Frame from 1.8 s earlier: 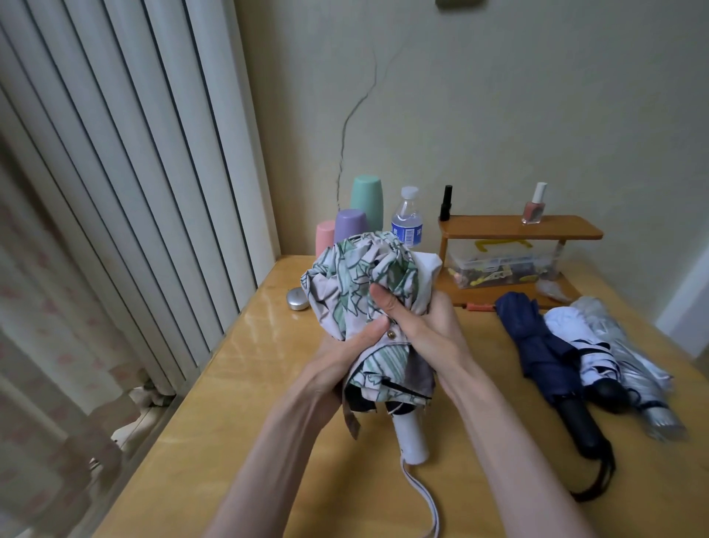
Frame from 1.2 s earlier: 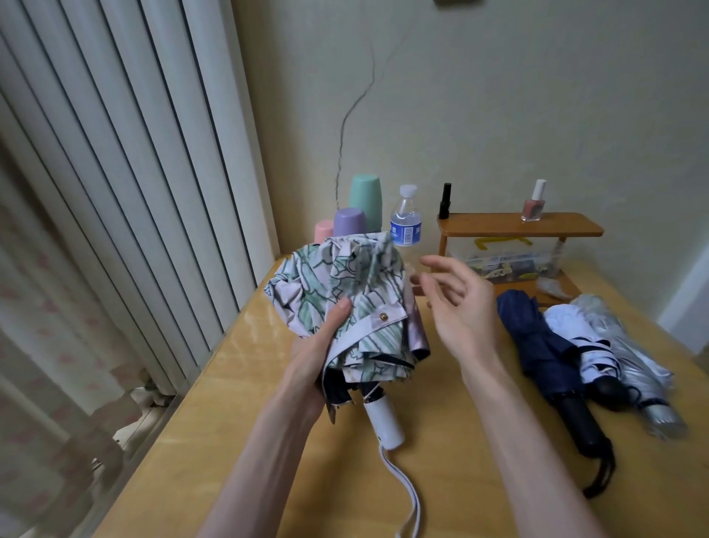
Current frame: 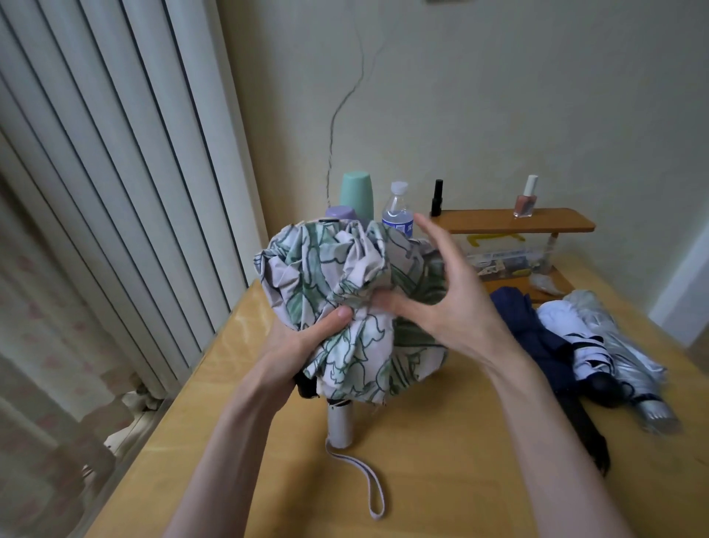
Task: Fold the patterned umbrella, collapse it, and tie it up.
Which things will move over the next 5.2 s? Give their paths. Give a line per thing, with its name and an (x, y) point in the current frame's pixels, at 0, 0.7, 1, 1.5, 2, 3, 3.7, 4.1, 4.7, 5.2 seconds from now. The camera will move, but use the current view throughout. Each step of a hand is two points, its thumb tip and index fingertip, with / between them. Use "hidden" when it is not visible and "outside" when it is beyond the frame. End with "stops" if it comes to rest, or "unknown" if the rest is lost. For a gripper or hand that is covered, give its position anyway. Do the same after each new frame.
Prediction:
green and lilac patterned folding umbrella: (349, 316) (369, 329) (392, 320) (404, 328) (426, 350) (432, 356) (438, 354) (391, 316) (319, 284) (306, 274)
left hand: (361, 318)/(339, 285) (367, 344)/(342, 269) (428, 350)/(359, 242) (404, 355)/(385, 279) (427, 352)/(401, 256) (412, 407)/(413, 331) (418, 417)/(431, 363) (401, 361)/(392, 331) (349, 313)/(340, 293) (348, 302)/(335, 291)
right hand: (374, 301)/(410, 216) (358, 305)/(370, 267) (369, 281)/(388, 258) (404, 302)/(422, 220) (425, 267)/(435, 276) (430, 263)/(439, 272) (429, 246)/(427, 260) (392, 274)/(423, 223) (372, 297)/(377, 311) (343, 326)/(341, 321)

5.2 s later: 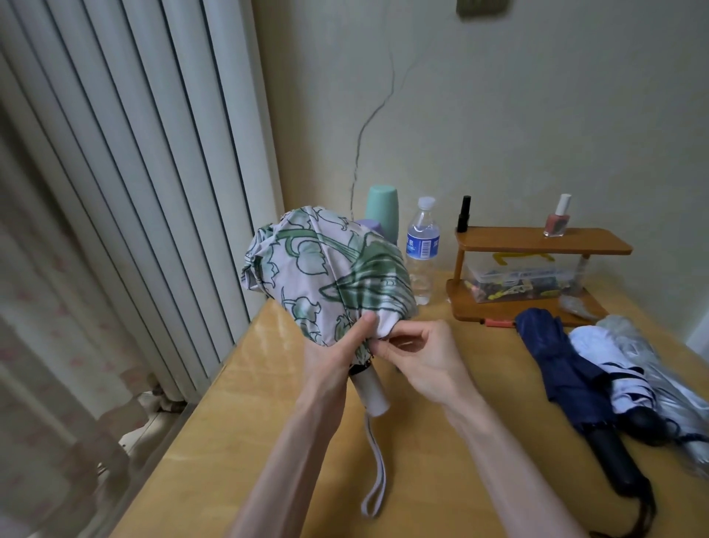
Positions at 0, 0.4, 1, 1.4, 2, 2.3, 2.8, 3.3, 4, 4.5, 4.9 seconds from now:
left hand: (374, 319)/(361, 306) (365, 336)/(351, 309) (350, 321)/(342, 308) (351, 323)/(347, 310) (368, 330)/(358, 310) (362, 326)/(339, 304) (348, 331)/(318, 306) (362, 346)/(346, 313) (348, 339)/(337, 312) (354, 332)/(326, 309) (355, 356)/(335, 315)
right hand: (369, 343)/(367, 338) (414, 353)/(421, 302) (475, 294)/(474, 271) (386, 343)/(405, 285) (417, 318)/(427, 282) (464, 321)/(459, 278) (432, 318)/(436, 270) (430, 316)/(435, 303) (455, 316)/(450, 277) (465, 320)/(461, 288) (441, 296)/(443, 252)

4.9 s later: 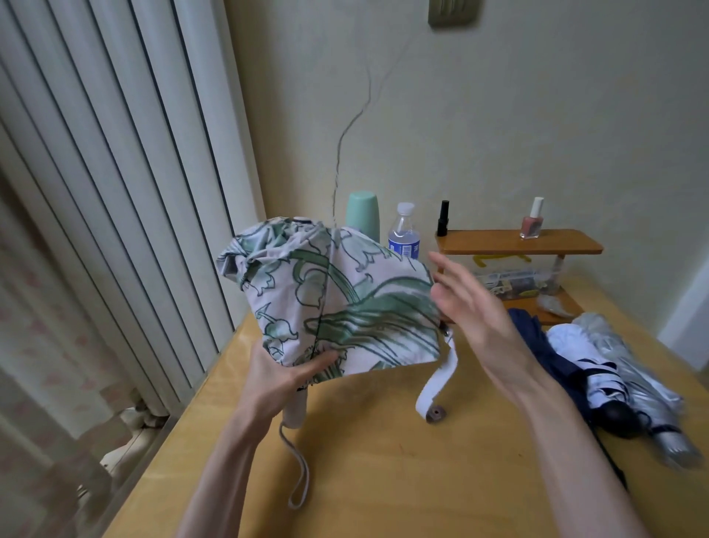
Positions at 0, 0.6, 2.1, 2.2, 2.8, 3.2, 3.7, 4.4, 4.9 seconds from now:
green and lilac patterned folding umbrella: (321, 304) (344, 331) (344, 329) (343, 327) (337, 316) (365, 322) (365, 313) (338, 289) (362, 307)
left hand: (337, 363)/(316, 323) (338, 379)/(314, 327) (337, 378)/(316, 327) (335, 375)/(313, 327) (340, 372)/(325, 330) (363, 379)/(349, 340) (371, 362)/(353, 331) (349, 341)/(325, 309) (371, 366)/(362, 334)
right hand: (418, 301)/(419, 258) (427, 345)/(462, 349) (432, 313)/(450, 317) (430, 310)/(443, 311) (434, 306)/(431, 284) (467, 311)/(469, 304) (452, 348)/(456, 330) (450, 344)/(450, 313) (408, 267)/(416, 230)

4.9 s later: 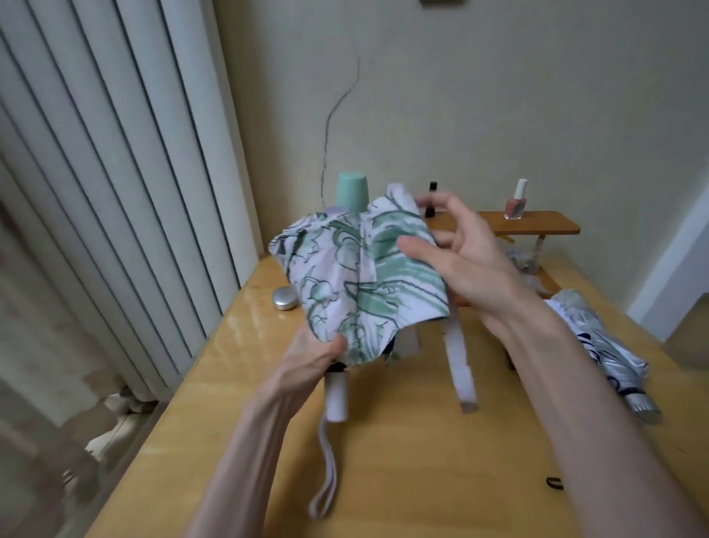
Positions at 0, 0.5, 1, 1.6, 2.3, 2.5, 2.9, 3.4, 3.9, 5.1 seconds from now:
green and lilac patterned folding umbrella: (354, 283) (356, 300) (352, 290) (361, 294) (358, 302) (358, 302) (358, 305) (350, 297) (362, 304) (401, 269)
left hand: (365, 337)/(354, 311) (390, 335)/(389, 328) (378, 341)/(376, 321) (385, 343)/(374, 318) (387, 355)/(384, 336) (386, 356)/(383, 334) (388, 357)/(383, 338) (377, 357)/(371, 335) (384, 364)/(381, 338) (362, 315)/(321, 261)
right hand: (400, 242)/(408, 207) (271, 263)/(258, 237) (332, 224)/(340, 197) (339, 183)/(334, 197) (297, 222)/(320, 230) (306, 229)/(318, 229) (291, 230)/(320, 234) (296, 198)/(313, 212) (310, 221)/(322, 203) (375, 174)/(394, 182)

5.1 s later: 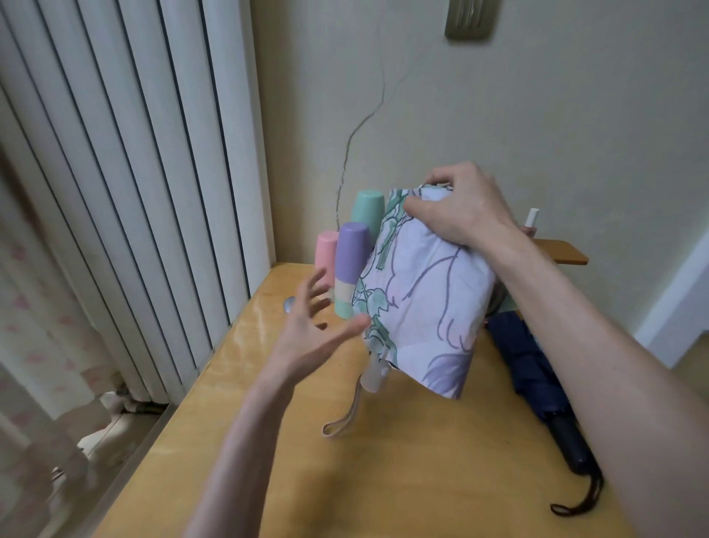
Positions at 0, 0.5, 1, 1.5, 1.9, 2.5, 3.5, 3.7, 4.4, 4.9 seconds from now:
green and lilac patterned folding umbrella: (421, 288) (395, 306) (395, 322) (343, 292) (330, 289) (336, 291) (338, 293) (355, 307) (380, 332) (378, 332)
left hand: (384, 330)/(343, 275) (402, 358)/(393, 340) (409, 382)/(414, 359) (353, 306)/(361, 310) (350, 309)/(351, 301) (356, 328)/(347, 318) (352, 338)/(338, 320) (355, 357)/(346, 332) (362, 377)/(355, 339) (350, 386)/(352, 344)
right hand: (403, 197)/(420, 205) (363, 220)/(377, 230) (351, 229)/(378, 244) (383, 319)/(379, 242) (383, 329)/(377, 279) (426, 316)/(426, 296) (418, 336)/(421, 285) (434, 327)/(435, 264) (454, 342)/(484, 342) (474, 308)/(467, 310)

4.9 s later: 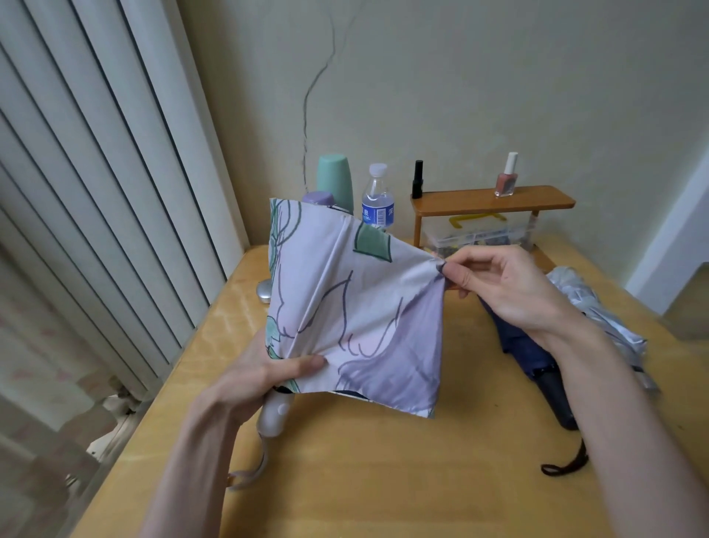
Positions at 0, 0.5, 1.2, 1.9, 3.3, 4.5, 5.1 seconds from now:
green and lilac patterned folding umbrella: (343, 308) (342, 303) (331, 286) (321, 272) (304, 268) (321, 292) (336, 294)
left hand: (319, 369)/(321, 323) (325, 378)/(325, 336) (329, 347)/(319, 319) (330, 315)/(320, 299) (316, 303)/(303, 292) (311, 353)/(304, 314) (324, 361)/(320, 327)
right hand: (445, 269)/(437, 272) (434, 263)/(432, 254) (443, 247)/(444, 218) (413, 263)/(412, 259) (419, 286)/(406, 245) (411, 274)/(414, 265) (442, 237)/(431, 242)

